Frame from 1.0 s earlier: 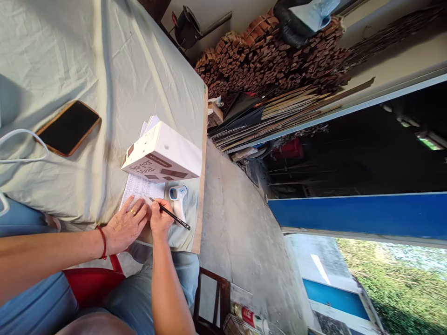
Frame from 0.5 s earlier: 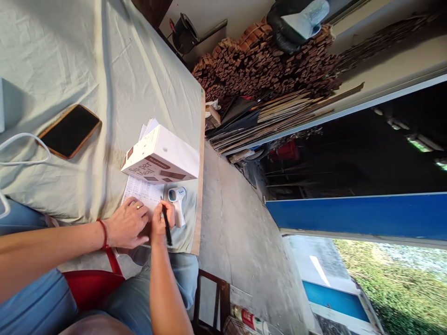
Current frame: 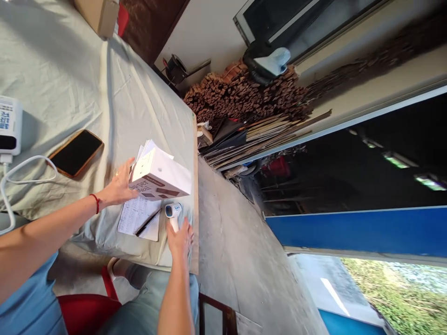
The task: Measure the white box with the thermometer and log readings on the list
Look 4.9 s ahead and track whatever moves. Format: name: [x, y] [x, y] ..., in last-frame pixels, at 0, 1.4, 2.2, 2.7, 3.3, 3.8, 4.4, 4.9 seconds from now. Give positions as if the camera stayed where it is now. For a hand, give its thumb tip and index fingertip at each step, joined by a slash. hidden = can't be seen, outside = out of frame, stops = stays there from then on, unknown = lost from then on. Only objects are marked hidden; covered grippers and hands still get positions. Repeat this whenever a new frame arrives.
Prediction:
white Super Meal box: [159, 176] hidden [155, 160] stops
white infrared thermometer: [174, 217] [171, 177] [177, 217] stops
black pen: [147, 222] [147, 222] [147, 222] [152, 217] [169, 229] stops
right hand: [169, 222]/[178, 217] [173, 177]/[163, 179] [173, 220]/[181, 218] [162, 222]/[157, 221] [153, 218]/[152, 220] stops

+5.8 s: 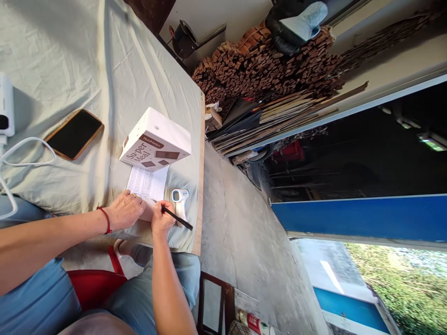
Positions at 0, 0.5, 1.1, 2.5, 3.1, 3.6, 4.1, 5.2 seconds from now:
white infrared thermometer: [180, 203] [180, 203] [181, 189] [177, 145] [180, 194] [180, 198] [181, 206] [181, 206]
black pen: [174, 216] [152, 192] [152, 192] [152, 192] [152, 192] [152, 192] [148, 198] [179, 217]
left hand: [137, 209]/[138, 210] [117, 161]/[114, 145] [130, 149]/[131, 134] unknown
right hand: [160, 203]/[158, 205] [162, 200]/[165, 185] [175, 193]/[176, 190] [172, 146]/[162, 160] [173, 201]/[180, 195] [173, 199]/[175, 191] [153, 195]/[148, 190] [157, 203]/[156, 205]

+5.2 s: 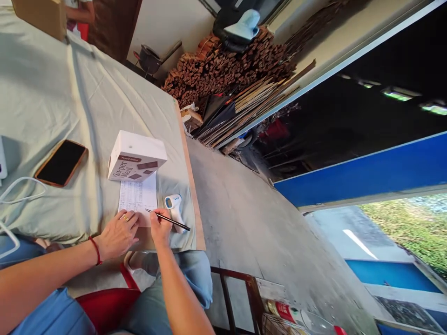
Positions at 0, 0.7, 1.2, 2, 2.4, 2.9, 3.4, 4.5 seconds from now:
white infrared thermometer: [175, 209] [175, 209] [175, 209] [175, 209] [175, 209] [175, 209] [175, 209] [162, 183]
black pen: [169, 220] [162, 218] [164, 218] [163, 218] [163, 218] [164, 218] [156, 216] [145, 180]
left hand: [139, 238]/[138, 223] [140, 238]/[140, 222] [139, 238]/[141, 223] [139, 237]/[141, 223] [139, 237]/[141, 223] [139, 237]/[141, 223] [135, 204]/[133, 207] [120, 161]/[116, 159]
right hand: [153, 211]/[152, 213] [147, 211]/[147, 212] [149, 210]/[148, 212] [149, 211]/[149, 213] [150, 210]/[149, 213] [151, 210]/[151, 213] [155, 205]/[152, 197] [158, 185]/[152, 185]

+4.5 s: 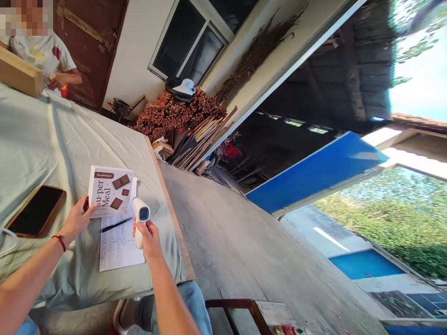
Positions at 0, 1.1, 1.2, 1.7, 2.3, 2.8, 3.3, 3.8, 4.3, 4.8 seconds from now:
white infrared thermometer: [140, 219] [126, 200] [127, 200] [138, 207] [153, 232] [157, 242] stops
black pen: [117, 224] [117, 224] [117, 224] [117, 224] [117, 224] [117, 224] [115, 226] [134, 260] stops
left hand: [100, 203]/[98, 200] [102, 202]/[99, 201] [102, 202]/[99, 201] [101, 208]/[94, 192] [95, 208]/[87, 194] [121, 278]/[128, 273] [123, 282]/[124, 273] [126, 293]/[129, 270] [125, 279]/[132, 268] [124, 279]/[132, 269]
right hand: [137, 222]/[133, 222] [123, 198]/[123, 202] [123, 198]/[123, 202] [134, 211]/[137, 206] [150, 237]/[154, 229] [128, 237]/[123, 229] [129, 234]/[125, 232] [135, 250]/[134, 250] [134, 251]/[134, 255] [131, 250]/[131, 253]

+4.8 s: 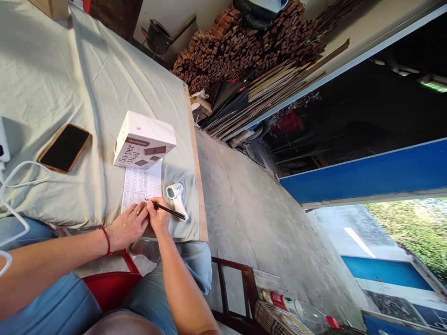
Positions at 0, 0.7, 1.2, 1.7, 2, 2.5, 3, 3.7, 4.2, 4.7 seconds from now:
white Super Meal box: [144, 141] [144, 141] [144, 141] [144, 141] [144, 141] [144, 141] [140, 136] stops
white infrared thermometer: [177, 199] [177, 199] [177, 199] [177, 199] [177, 199] [177, 199] [173, 189] [156, 147] [151, 147] [159, 163]
black pen: [166, 209] [168, 210] [167, 210] [169, 211] [169, 211] [150, 186] [131, 176] stops
left hand: [141, 222]/[149, 216] [141, 222]/[149, 215] [141, 222]/[150, 216] [141, 222]/[148, 217] [141, 222]/[148, 216] [120, 153]/[107, 133] [125, 153]/[117, 139] [121, 147]/[121, 146] [122, 148]/[121, 147] [119, 150]/[113, 137]
right hand: [150, 201]/[149, 203] [151, 201]/[150, 204] [152, 202]/[151, 204] [152, 202]/[152, 204] [153, 201]/[153, 204] [158, 185]/[157, 176] [167, 193]/[179, 184] [151, 150]/[145, 152] [146, 148]/[146, 146] [155, 166]/[152, 164]

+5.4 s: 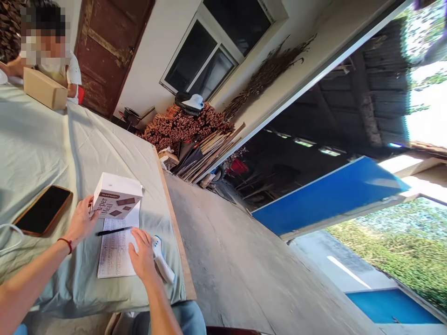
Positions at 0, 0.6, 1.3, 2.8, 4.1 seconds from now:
black pen: [114, 231] [150, 250] [151, 272] [150, 274] [151, 277]
left hand: [98, 210]/[96, 198] [102, 227]/[104, 214] [120, 272]/[119, 268] [120, 273]/[120, 269] [117, 259]/[111, 260]
right hand: [133, 243]/[129, 231] [141, 255]/[141, 254] [133, 261]/[132, 264] [134, 261]/[133, 264] [140, 259]/[140, 257]

